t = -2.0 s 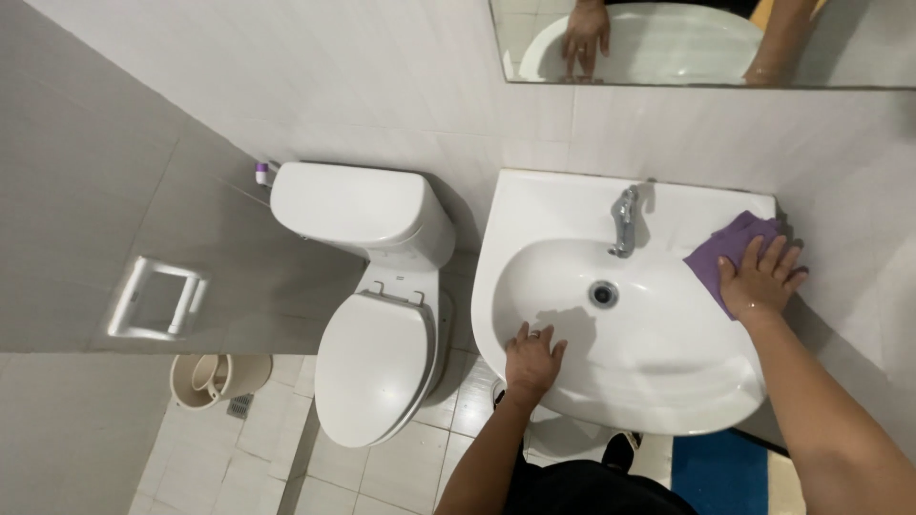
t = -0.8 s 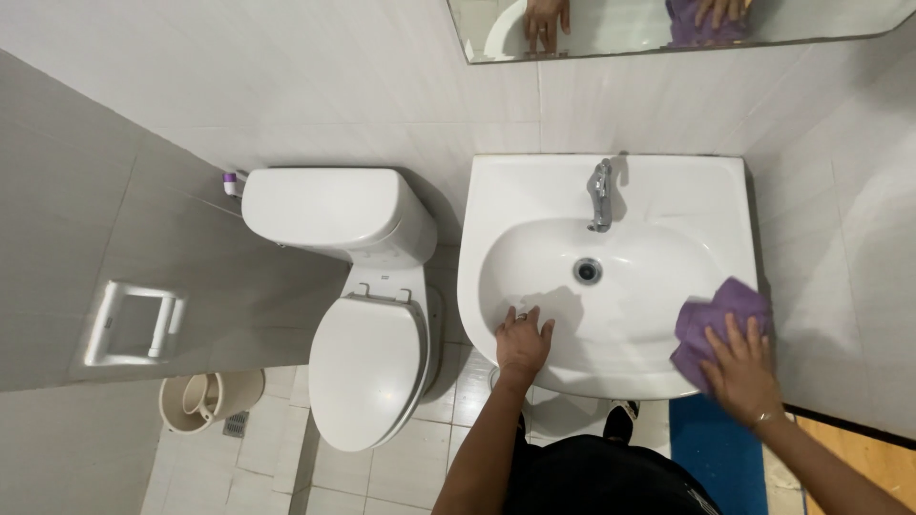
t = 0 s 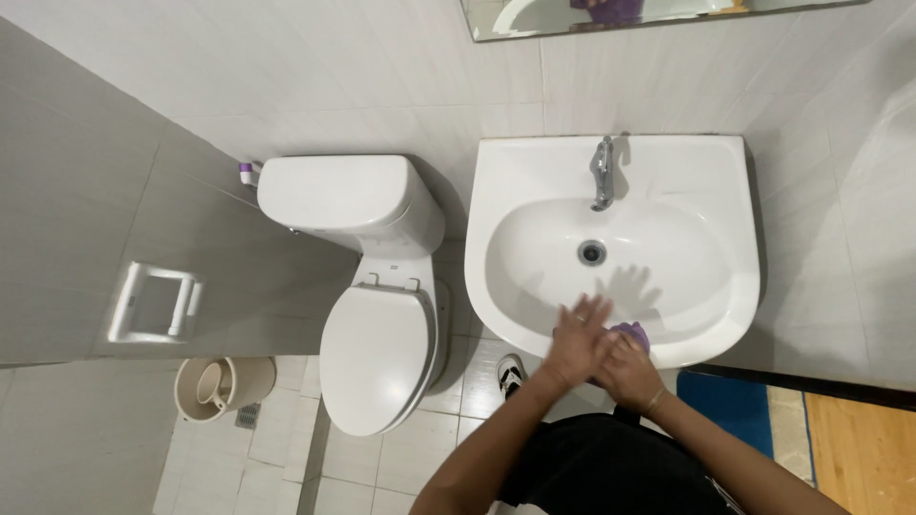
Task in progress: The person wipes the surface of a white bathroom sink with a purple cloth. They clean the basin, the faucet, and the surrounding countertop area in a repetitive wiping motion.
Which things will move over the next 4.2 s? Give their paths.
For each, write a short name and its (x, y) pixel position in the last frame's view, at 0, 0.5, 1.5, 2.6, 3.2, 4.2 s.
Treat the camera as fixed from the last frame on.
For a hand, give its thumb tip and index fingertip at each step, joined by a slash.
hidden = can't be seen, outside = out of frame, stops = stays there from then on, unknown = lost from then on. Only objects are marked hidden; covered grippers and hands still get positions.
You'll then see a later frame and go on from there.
purple cloth: (613, 348) (524, 343) (491, 224) (489, 218) (483, 282) (589, 352)
left hand: (617, 334)/(611, 301) (545, 334)/(525, 304) (513, 226)/(484, 201) (485, 214)/(464, 202) (479, 274)/(451, 262) (613, 355)/(593, 312)
right hand: (587, 370)/(587, 355) (694, 287)/(740, 261) (695, 280)/(739, 255) (697, 285)/(739, 255) (690, 285)/(734, 254) unknown

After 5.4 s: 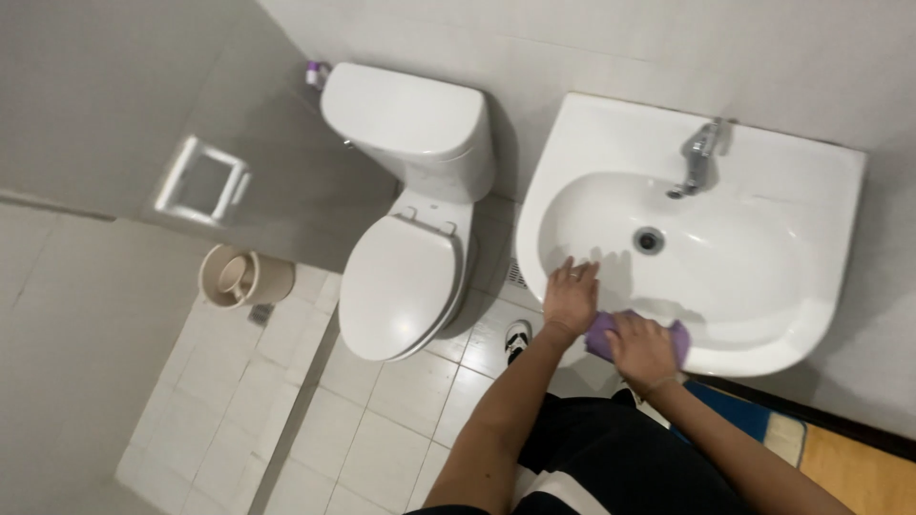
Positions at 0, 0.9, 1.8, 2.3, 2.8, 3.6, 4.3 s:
purple cloth: (638, 340) (803, 288) (748, 163) (812, 220) (763, 336) (628, 333) (552, 239)
left hand: (597, 282)/(598, 264) (602, 282)/(599, 264) (598, 274)/(595, 261) (596, 276)/(593, 262) (597, 279)/(595, 265) (663, 341)/(656, 298) (557, 233)/(539, 202)
right hand: (607, 333)/(619, 316) (792, 275)/(828, 250) (711, 168)/(723, 143) (800, 212)/(829, 192) (739, 338)/(757, 312) (658, 325)/(648, 306) (786, 287)/(841, 273)

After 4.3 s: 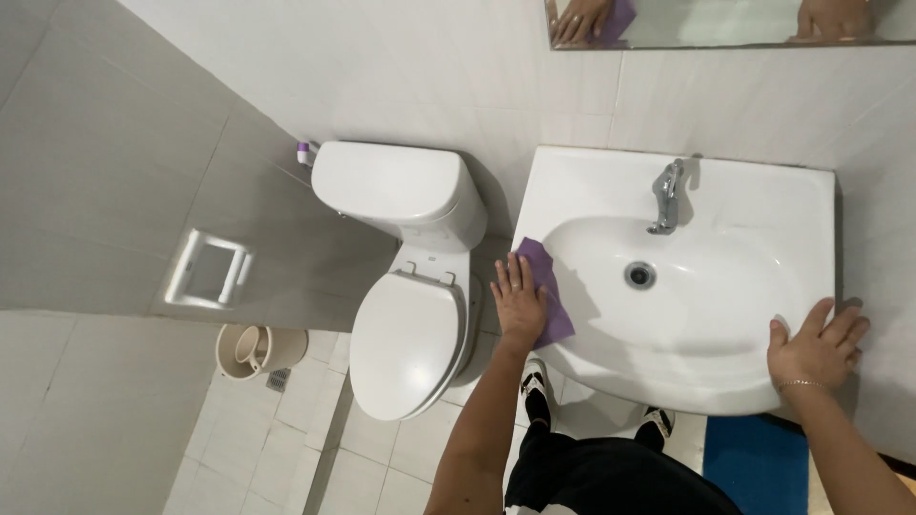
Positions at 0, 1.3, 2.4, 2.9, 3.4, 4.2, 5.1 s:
purple cloth: (540, 292) (553, 220) (615, 379) (620, 371) (758, 367) (784, 367) (794, 365)
left hand: (544, 287)/(522, 258) (565, 215)/(544, 188) (638, 375)/(627, 336) (593, 338)/(585, 306) (609, 345)/(602, 323) (604, 346)/(598, 332) (605, 346)/(598, 333)
right hand: (780, 321)/(834, 301) (785, 325)/(831, 298) (778, 326)/(832, 302) (588, 380)/(588, 350) (732, 391)/(735, 363) (752, 393)/(766, 356) (755, 384)/(784, 353)

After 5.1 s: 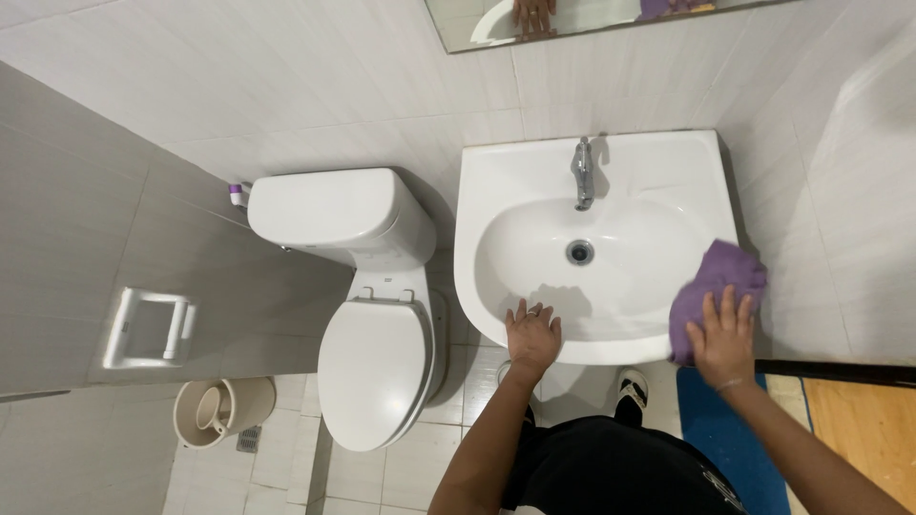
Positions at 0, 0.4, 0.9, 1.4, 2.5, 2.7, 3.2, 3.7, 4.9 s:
purple cloth: (717, 300) (614, 346) (681, 326) (643, 340) (606, 347) (653, 343) (628, 345) (698, 314) (712, 225)
right hand: (689, 324)/(708, 292) (597, 376)/(596, 339) (671, 356)/(664, 321) (623, 367)/(624, 333) (602, 381)/(588, 352) (657, 366)/(635, 341) (630, 368)/(609, 344) (712, 349)/(683, 326) (698, 237)/(719, 209)

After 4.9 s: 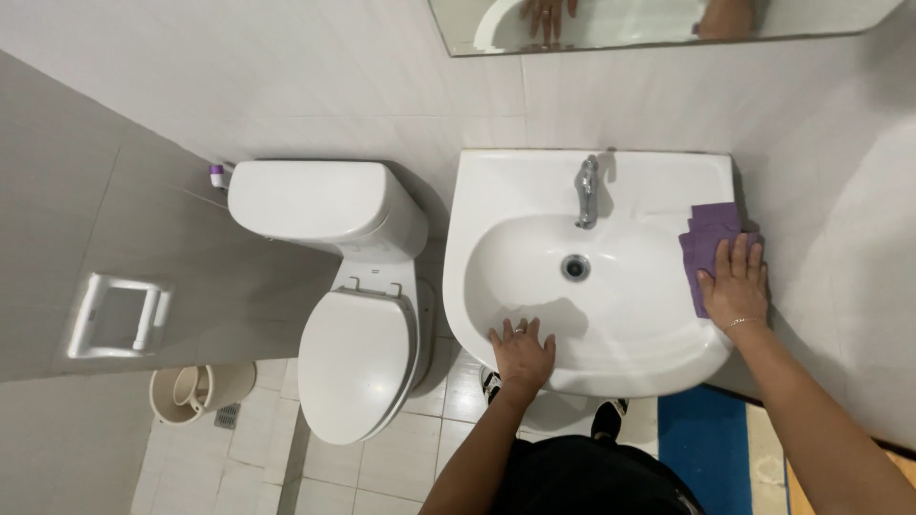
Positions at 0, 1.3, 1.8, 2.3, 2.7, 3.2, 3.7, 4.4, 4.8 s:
purple cloth: (717, 257) (722, 304) (618, 378) (674, 358) (642, 373) (588, 390) (497, 356) (470, 281) (477, 241)
left hand: (551, 336)/(534, 319) (547, 336)/(535, 324) (545, 338)/(537, 323) (542, 340)/(537, 328) (544, 336)/(538, 320) (605, 394)/(595, 353) (501, 349)/(476, 322) (472, 274)/(451, 249) (496, 234)/(475, 208)
right hand: (701, 270)/(726, 241) (710, 325)/(730, 297) (595, 404)/(594, 368) (658, 395)/(650, 358) (623, 399)/(621, 363) (636, 387)/(620, 369) (699, 306)/(741, 284) stops

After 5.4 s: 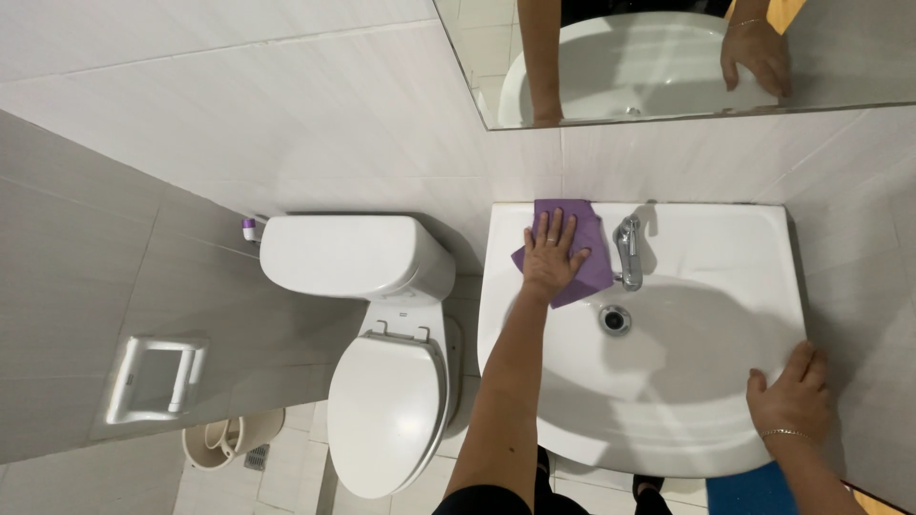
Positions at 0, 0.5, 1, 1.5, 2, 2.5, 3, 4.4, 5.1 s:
purple cloth: (564, 252) (515, 294) (503, 366) (558, 444) (618, 477) (620, 454) (740, 416) (758, 291) (696, 248)
left hand: (586, 248)/(570, 215) (516, 284)/(492, 262) (515, 365)/(488, 334) (580, 444)/(552, 399) (646, 483)/(628, 428) (565, 425)/(556, 390) (578, 404)/(568, 379) (577, 408)/(566, 385) (574, 406)/(562, 388)
right hand: (756, 375)/(810, 346) (762, 377)/(817, 349) (764, 384)/(817, 354) (765, 389)/(817, 359) (764, 389)/(809, 356) (584, 461)/(581, 432) (722, 431)/(730, 419) (739, 297)/(765, 267) (673, 260)/(681, 230)

